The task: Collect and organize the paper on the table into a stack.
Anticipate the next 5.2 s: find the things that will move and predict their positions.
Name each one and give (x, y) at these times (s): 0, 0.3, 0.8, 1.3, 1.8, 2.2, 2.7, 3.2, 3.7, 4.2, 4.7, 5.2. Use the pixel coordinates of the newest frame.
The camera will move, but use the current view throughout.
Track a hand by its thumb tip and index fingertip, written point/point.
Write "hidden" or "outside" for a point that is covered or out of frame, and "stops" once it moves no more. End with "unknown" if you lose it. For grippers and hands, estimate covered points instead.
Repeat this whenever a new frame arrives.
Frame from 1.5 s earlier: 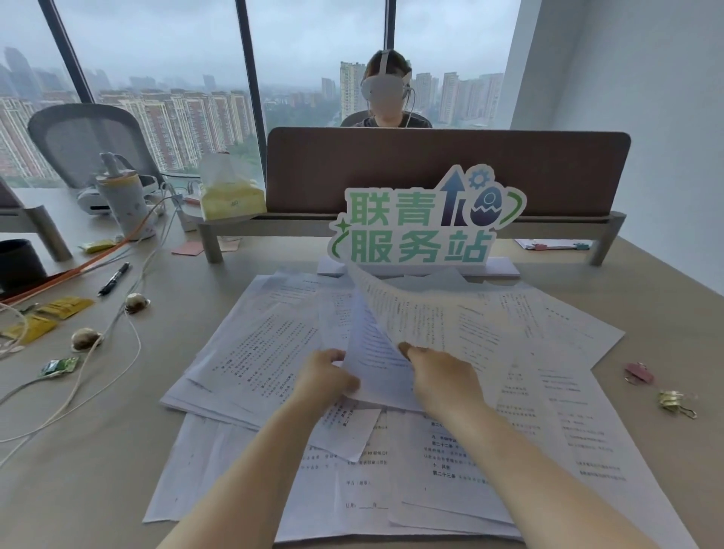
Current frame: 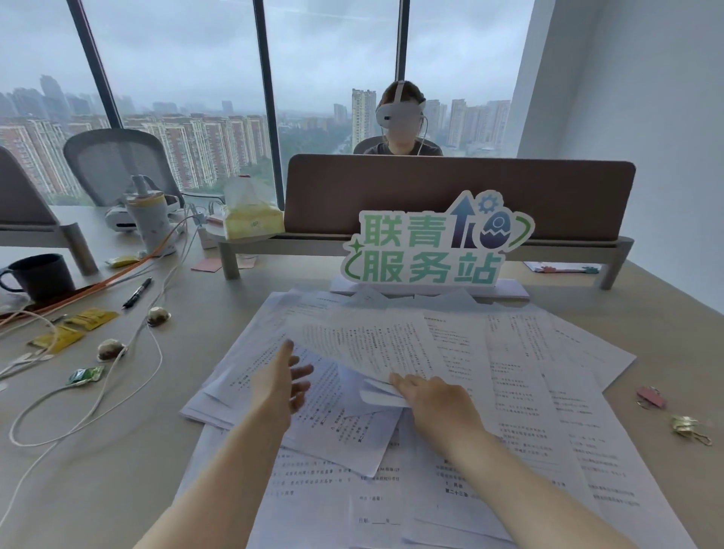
bundle of printed white sheets: (379, 353) (375, 359) (387, 355) (395, 383) (384, 332) (393, 367) (392, 353) (410, 285) (370, 319) (355, 375) (363, 374) (397, 385)
few printed white sheets: (520, 453) (520, 453) (520, 453) (520, 453) (520, 453) (520, 453) (520, 453) (520, 453) (520, 453) (515, 460) (526, 445) (539, 446)
left hand: (296, 345)/(305, 362) (292, 351)/(299, 375) (384, 371)/(370, 386) (365, 404)/(362, 393) (348, 381)/(346, 370) (352, 404)/(347, 391) (353, 397)/(350, 391) (338, 317)/(338, 296) (332, 350)/(329, 355) (315, 396)/(310, 399) (323, 393)/(316, 396) (358, 405)/(352, 408)
right hand: (423, 397)/(391, 364) (432, 402)/(393, 369) (432, 408)/(401, 369) (430, 431)/(403, 409) (474, 351)/(503, 354) (476, 346)/(478, 381) (454, 355)/(471, 364) (463, 318)/(459, 307) (450, 322)/(438, 327) (483, 427)/(545, 400) (553, 409)/(572, 391) (532, 431)/(561, 423)

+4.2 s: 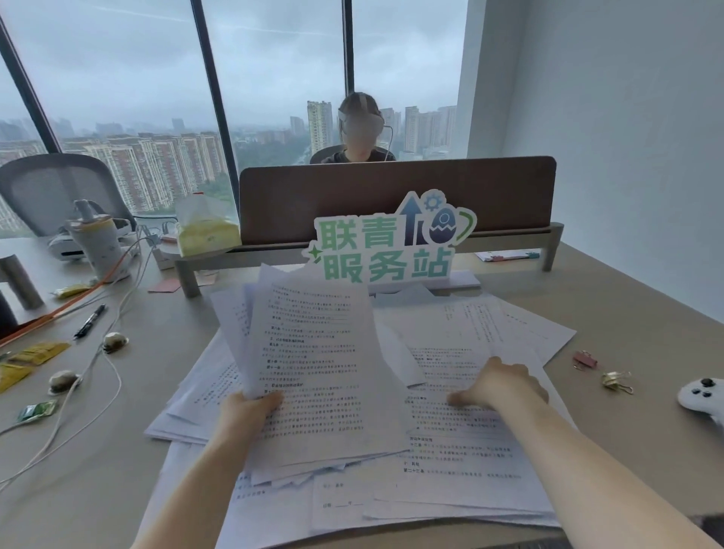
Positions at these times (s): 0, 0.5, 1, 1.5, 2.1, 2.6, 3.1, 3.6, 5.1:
bundle of printed white sheets: (319, 374) (327, 371) (360, 377) (352, 370) (363, 370) (382, 370) (379, 386) (295, 380) (267, 376)
few printed white sheets: (469, 430) (481, 416) (499, 416) (504, 368) (564, 246) (444, 352) hidden hidden hidden
fanned printed white sheets: hidden hidden hidden hidden (496, 406) (496, 406) (496, 406) (417, 392) (389, 328)
left hand: (281, 398)/(277, 402) (289, 394)/(282, 399) (324, 401)/(318, 404) (316, 402)/(310, 406) (325, 394)/(322, 396) (327, 369)/(333, 379) (348, 408)/(338, 386) (251, 416)/(242, 396) (229, 419)/(220, 399)
right hand: (441, 405)/(495, 375) (501, 380)/(517, 363) (486, 404)/(513, 395) (529, 351)/(530, 350) (579, 252)/(580, 250) (452, 340)/(453, 331) (416, 344)/(422, 363) (391, 373)/(431, 360) (426, 343)/(435, 341)

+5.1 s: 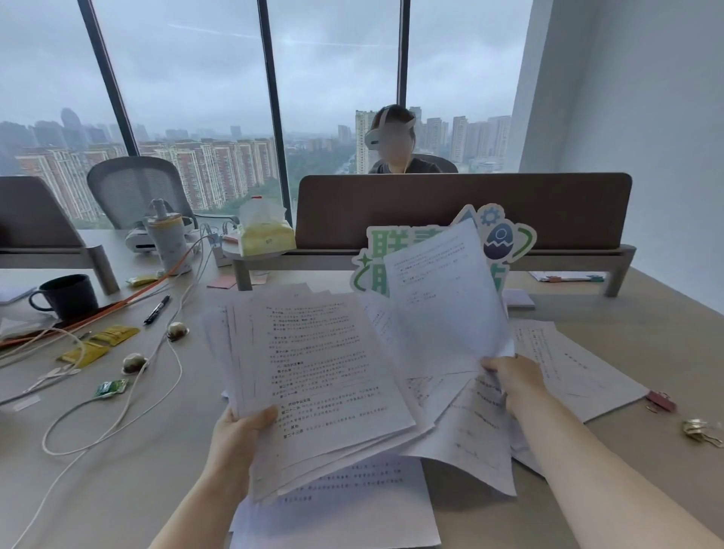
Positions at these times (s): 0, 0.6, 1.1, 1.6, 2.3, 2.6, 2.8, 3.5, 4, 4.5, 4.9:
bundle of printed white sheets: (317, 379) (328, 391) (347, 397) (386, 409) (386, 413) (372, 407) (371, 405) (366, 322) (363, 286) (358, 327) (354, 342)
fanned printed white sheets: (447, 345) (530, 332) (465, 360) (400, 403) hidden hidden hidden hidden hidden hidden hidden
left hand: (280, 418)/(272, 397) (285, 422)/(274, 404) (330, 400)/(325, 398) (339, 425)/(336, 414) (329, 417)/(327, 409) (332, 386)/(334, 388) (338, 406)/(328, 402) (321, 339)/(318, 328) (310, 301)/(303, 297) (331, 339)/(321, 324) (323, 347)/(310, 341)
right hand: (478, 363)/(488, 362) (574, 342)/(584, 349) (504, 363)/(507, 361) (450, 363)/(454, 381) (468, 360)/(477, 366) (426, 358)/(416, 358) (416, 365)/(403, 358) (427, 300)/(429, 306) (425, 280)/(423, 273) (407, 315)/(406, 300) (422, 303)/(406, 299)

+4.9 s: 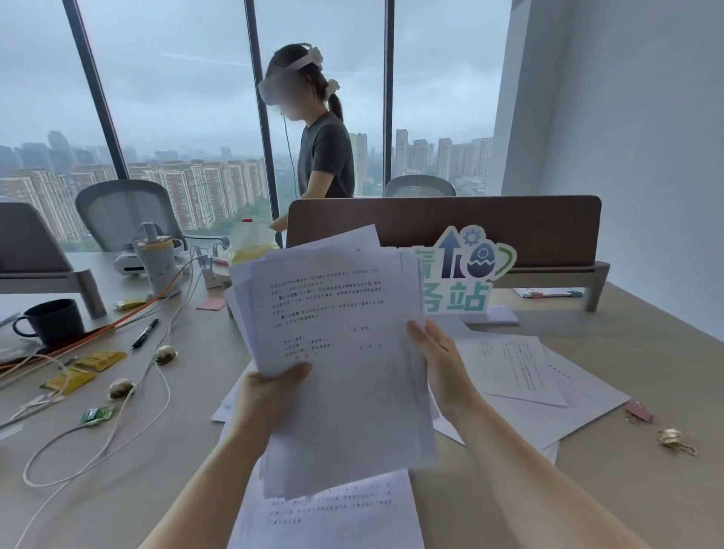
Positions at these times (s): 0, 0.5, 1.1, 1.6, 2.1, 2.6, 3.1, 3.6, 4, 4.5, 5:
bundle of printed white sheets: (343, 362) (327, 431) (324, 435) (323, 438) (322, 438) (323, 440) (323, 439) (324, 436) (326, 441) (312, 440) (337, 388)
loose printed white sheets: (526, 385) (514, 389) (500, 380) (490, 374) (485, 373) (500, 390) (502, 394) (503, 373) (354, 390) hidden hidden
left hand: (312, 368)/(300, 362) (294, 421)/(285, 418) (293, 428)/(287, 421) (291, 428)/(286, 421) (291, 429)/(286, 424) (288, 431)/(285, 427) (290, 432)/(283, 432) (289, 436)/(281, 435) (247, 393)/(278, 416) (279, 431)/(281, 434) (298, 396)/(289, 383)
right hand: (407, 323)/(392, 319) (451, 388)/(442, 364) (454, 367)/(453, 373) (432, 392)/(419, 383) (439, 370)/(440, 382) (511, 412)/(495, 416) (481, 461)/(474, 416) (487, 401)/(467, 380) (393, 444)/(362, 418) (379, 487)/(344, 456) (401, 368)/(416, 361)

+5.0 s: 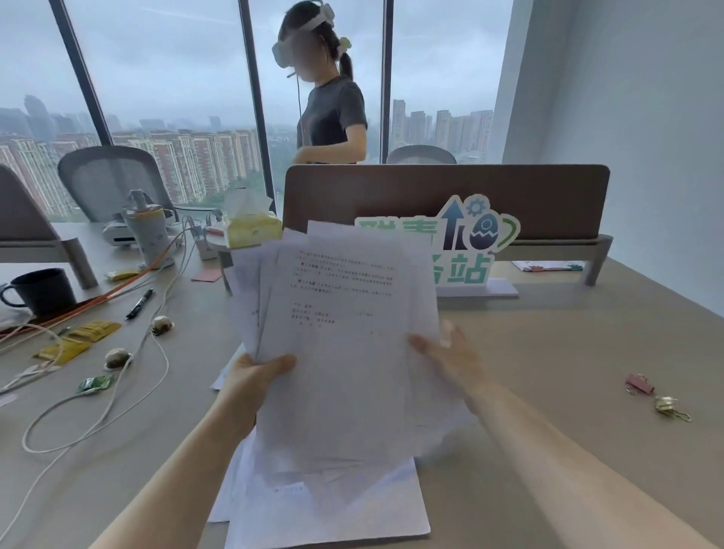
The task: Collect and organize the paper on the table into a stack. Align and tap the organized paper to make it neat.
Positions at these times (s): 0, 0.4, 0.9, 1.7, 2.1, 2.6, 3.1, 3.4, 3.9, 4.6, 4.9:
bundle of printed white sheets: (339, 357) (378, 304) (434, 331) (538, 409) (542, 418) (551, 418) (572, 414) stops
printed white sheets with title page: (328, 509) (328, 509) (328, 509) (328, 509) (328, 509) (328, 509) (328, 509) (320, 460) (305, 450) (346, 340) (354, 330)
overlapping printed white sheets: (326, 325) (326, 325) (326, 325) (326, 325) (326, 325) (326, 325) (326, 325) (326, 325) (326, 325) (326, 325) (290, 344)
left hand: (300, 364)/(290, 351) (342, 333)/(336, 332) (406, 356)/(402, 341) (490, 408)/(499, 409) (494, 414)/(495, 415) (459, 396)/(451, 375) (313, 400)/(285, 376) (261, 417)/(221, 391) (279, 425)/(277, 413) (292, 342)/(292, 337) (276, 352)/(253, 339)
right hand: (405, 336)/(420, 330) (425, 329)/(428, 312) (506, 339)/(498, 337) (624, 422)/(609, 412) (629, 428)/(632, 423) (557, 405)/(571, 378) (388, 425)/(399, 395) (348, 433)/(365, 390) (349, 414)/(365, 378) (399, 345)/(395, 343) (406, 339)/(399, 337)

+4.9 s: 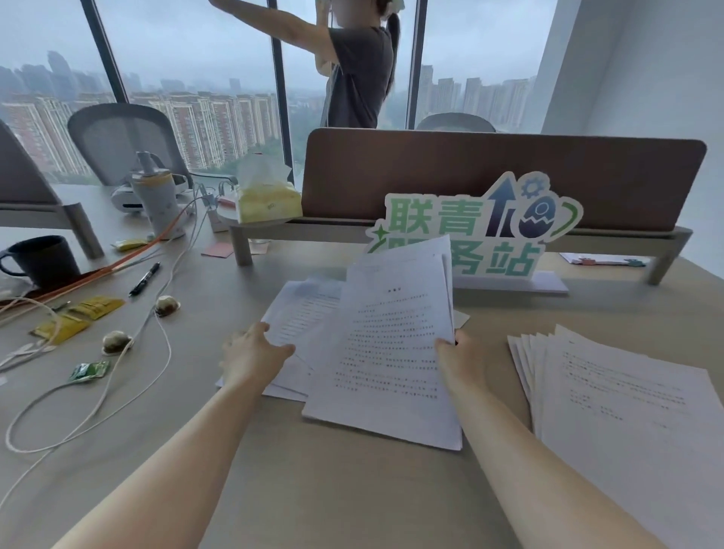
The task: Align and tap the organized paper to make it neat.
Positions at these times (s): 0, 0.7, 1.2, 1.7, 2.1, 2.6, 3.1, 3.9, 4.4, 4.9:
bundle of printed white sheets: (628, 436) (628, 436) (628, 436) (628, 436) (628, 436) (628, 436) (628, 436) (628, 436) (602, 451) (587, 442)
printed white sheets with title page: (390, 345) (365, 359) (382, 353) (418, 361) (421, 363) (465, 380) (661, 443) (681, 473) hidden hidden
overlapping printed white sheets: (305, 334) (298, 350) (310, 334) hidden hidden hidden hidden hidden hidden hidden
left hand: (290, 346)/(264, 329) (294, 363)/(275, 360) (303, 372)/(298, 363) (323, 352)/(337, 345) (369, 361)/(360, 342) (398, 380)/(392, 370) (539, 419)/(539, 394) (577, 435)/(569, 424) (563, 435)/(563, 427) (554, 434)/(550, 427)
right hand: (442, 343)/(433, 339) (420, 349)/(412, 348) (439, 357)/(429, 350) (474, 342)/(473, 327) (475, 327)/(547, 273) (522, 364)/(518, 339) (704, 424)/(693, 414) (718, 462)/(721, 441) outside (676, 460)/(695, 454)

